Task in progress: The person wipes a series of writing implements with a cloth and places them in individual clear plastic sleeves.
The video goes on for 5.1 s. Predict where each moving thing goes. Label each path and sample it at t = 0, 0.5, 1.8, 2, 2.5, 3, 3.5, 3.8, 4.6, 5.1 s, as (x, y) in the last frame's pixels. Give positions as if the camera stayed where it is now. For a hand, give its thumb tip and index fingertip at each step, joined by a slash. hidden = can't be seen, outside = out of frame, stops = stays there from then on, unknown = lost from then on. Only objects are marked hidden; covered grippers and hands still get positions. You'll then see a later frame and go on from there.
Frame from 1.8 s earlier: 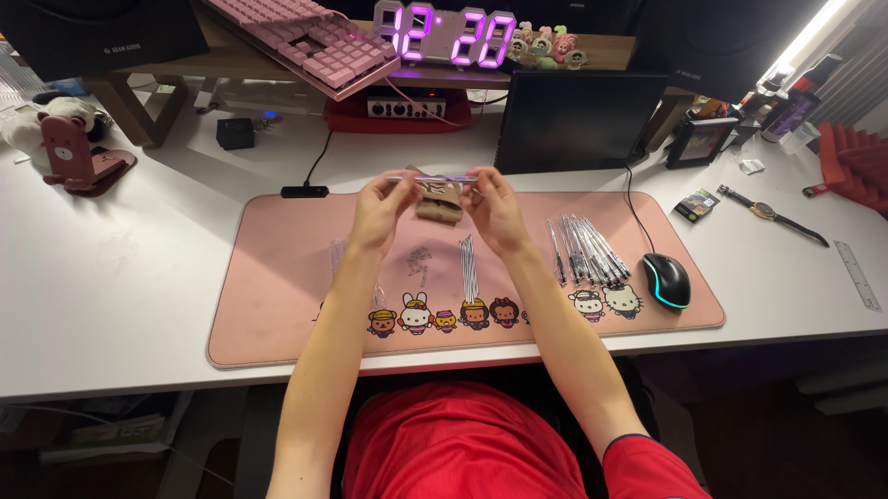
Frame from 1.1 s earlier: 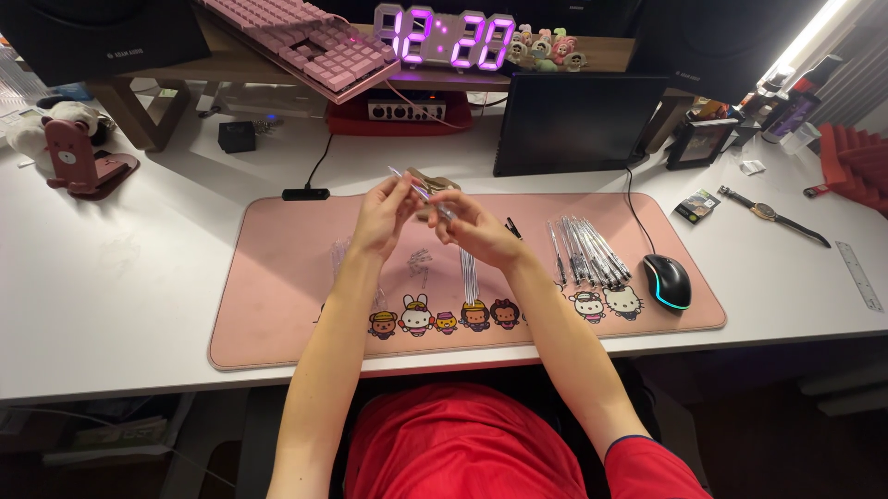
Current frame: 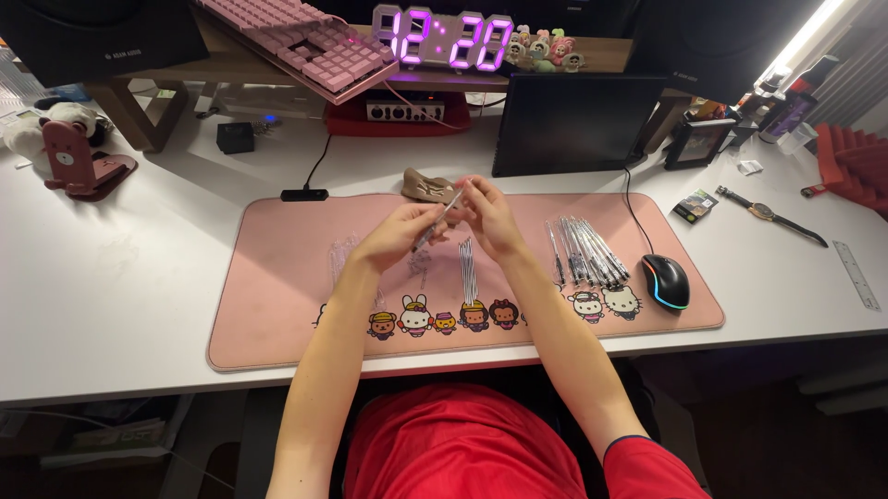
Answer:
clear pen with dark tip: (440, 218) (433, 177) (444, 219) (443, 218) (445, 203) (420, 176) (439, 204) (454, 187) (533, 192) (556, 251)
left hand: (445, 205)/(449, 225) (406, 176)/(413, 172) (446, 213)/(432, 170) (445, 211)/(432, 174) (441, 197)/(445, 196) (419, 181)/(421, 174) (444, 201)/(457, 200) (417, 183)/(435, 187) (454, 223)/(464, 215) (386, 189)/(389, 185)
right hand: (465, 182)/(453, 180) (475, 179)/(471, 175) (443, 195)/(435, 200) (445, 196)/(438, 201) (469, 182)/(463, 183) (459, 188)/(456, 185) (464, 182)/(449, 177) (479, 176)/(471, 174) (521, 198)/(527, 191) (554, 241)/(563, 232)

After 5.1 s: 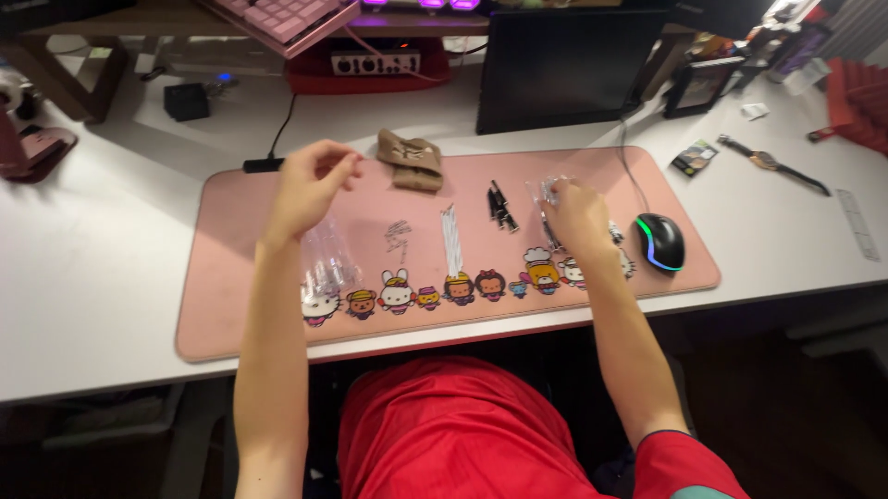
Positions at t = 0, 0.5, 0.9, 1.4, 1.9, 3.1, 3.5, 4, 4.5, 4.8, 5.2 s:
brown cloth: (411, 159) (411, 159) (389, 146) (401, 145) (411, 166) (417, 152) (414, 153) (421, 150) (410, 151) stops
clear plastic pen barrel: hidden hidden hidden (298, 218) (393, 136) (427, 142) (423, 148) (420, 163) (420, 150) (418, 141) (422, 141)
left hand: (357, 159)/(360, 153) (314, 222)/(297, 243) (318, 235)/(304, 245) (297, 211)/(296, 233) (388, 114)/(387, 129) (414, 176)/(401, 165) (409, 169)/(404, 168) (414, 177)/(406, 179) (410, 174)/(401, 172) (405, 169)/(394, 168) (415, 173)/(398, 170)
right hand: (545, 204)/(554, 193) (435, 168)/(440, 156) (386, 164)/(389, 143) (405, 136)/(407, 117) (408, 144)/(402, 134) (423, 127)/(422, 129) (425, 120)/(421, 123) (452, 118)/(445, 122) (432, 124)/(425, 118) (413, 136)/(408, 135) (410, 136)/(407, 140)

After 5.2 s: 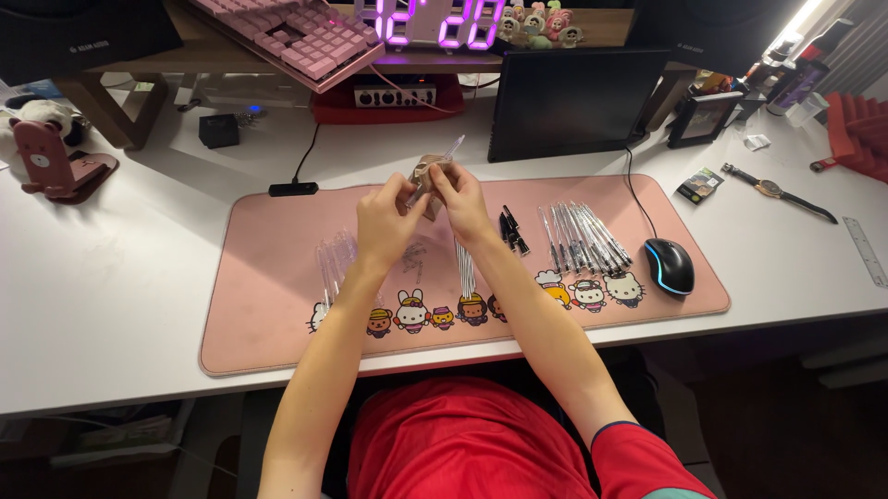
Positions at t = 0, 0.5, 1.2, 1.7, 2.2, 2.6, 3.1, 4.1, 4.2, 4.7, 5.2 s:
clear plastic pen barrel: (440, 168) (445, 164) (441, 160) (442, 184) (434, 183) (421, 187) (429, 189) (426, 184) (429, 183) (438, 171) (430, 181)
left hand: (432, 197)/(417, 194) (426, 187)/(427, 198) (436, 194)/(423, 188) (439, 200)/(432, 199) (428, 192)/(423, 193) (431, 191)/(429, 175) (427, 194)/(430, 182) (426, 194)/(420, 184) (429, 193)/(422, 186) (426, 196)/(418, 193) (421, 189)/(414, 186)
right hand: (429, 163)/(425, 166) (444, 152)/(439, 152) (432, 162)/(426, 164) (461, 150)/(453, 149) (469, 152)/(461, 151) (456, 153)/(450, 154) (463, 151)/(459, 156) (431, 162)/(428, 160) (438, 158)/(434, 156) (434, 165)/(430, 163) (458, 154)/(451, 154)

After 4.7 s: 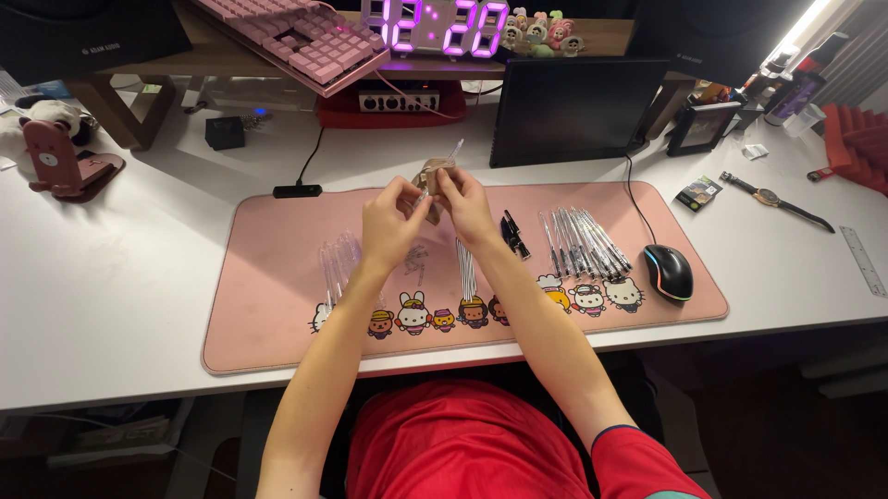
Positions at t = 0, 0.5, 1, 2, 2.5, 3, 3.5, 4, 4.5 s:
clear plastic pen barrel: (441, 175) (433, 184) (415, 180) (430, 190) (434, 182) (438, 192) (431, 195) (432, 187) (435, 194)
left hand: (430, 198)/(422, 196) (424, 191)/(417, 188) (425, 185)/(420, 170) (434, 192)/(431, 196) (436, 200)/(437, 214) (437, 207)/(437, 220) (430, 207)/(422, 214) stops
right hand: (437, 168)/(433, 167) (461, 158)/(454, 158) (454, 160)/(450, 162) (437, 166)/(432, 161) (442, 164)/(435, 161) (454, 158)/(447, 156) (456, 158)/(449, 156) (445, 162)/(437, 162) (464, 153)/(459, 161)

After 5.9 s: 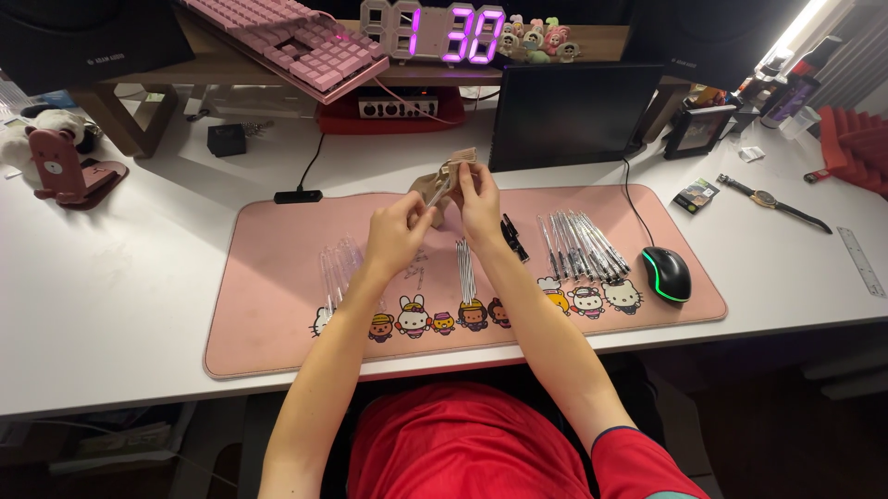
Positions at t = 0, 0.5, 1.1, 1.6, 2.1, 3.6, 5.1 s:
brown cloth: (441, 182) (441, 181) (431, 189) (429, 191) (418, 187) stops
clear plastic pen barrel: (436, 198) (436, 198) (433, 188) (402, 159) (376, 158) (383, 173) (407, 178)
left hand: (436, 213)/(425, 220) (436, 213)/(428, 223) (432, 207)/(422, 215) (397, 183)/(409, 190) (371, 164)/(369, 160) (371, 171)/(374, 169) (392, 177)/(397, 172)
right hand: (461, 159)/(457, 165) (463, 159)/(459, 163) (437, 171)/(434, 177) (436, 168)/(438, 173) (428, 173)/(432, 162) (461, 178)/(463, 174) (460, 180)/(459, 174)

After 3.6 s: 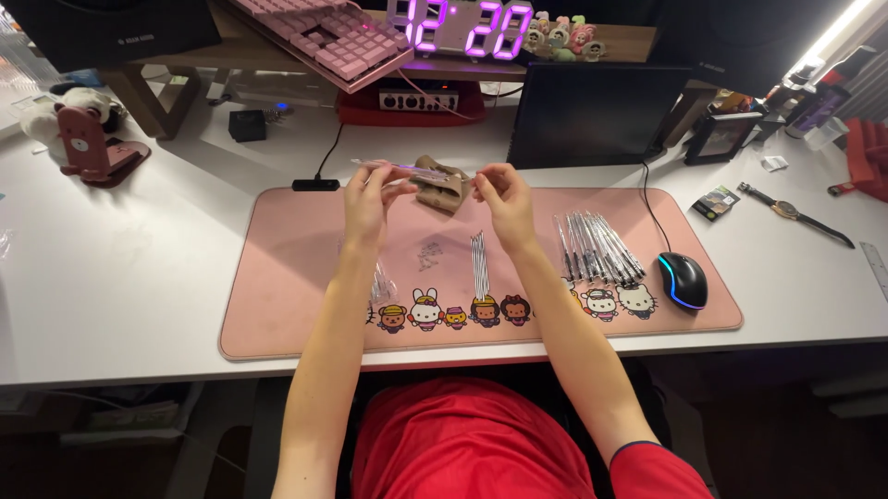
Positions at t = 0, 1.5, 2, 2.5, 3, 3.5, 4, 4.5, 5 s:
clear plastic pen barrel: (400, 168) (424, 174) (444, 187) (453, 192) (459, 196) (437, 193) (413, 192) stops
left hand: (389, 165)/(392, 164) (409, 172)/(414, 167) (436, 197)/(438, 187) (443, 205)/(444, 201) (450, 212)/(454, 210) (441, 198)/(446, 197) (419, 185)/(422, 183) stops
right hand: (478, 177)/(480, 173) (476, 178)/(476, 173) (489, 173)/(486, 171) (489, 172)/(483, 169) (485, 174)/(484, 163) (458, 180)/(457, 167) (493, 240)/(495, 241) (487, 247)/(495, 251) (476, 250)/(493, 244)

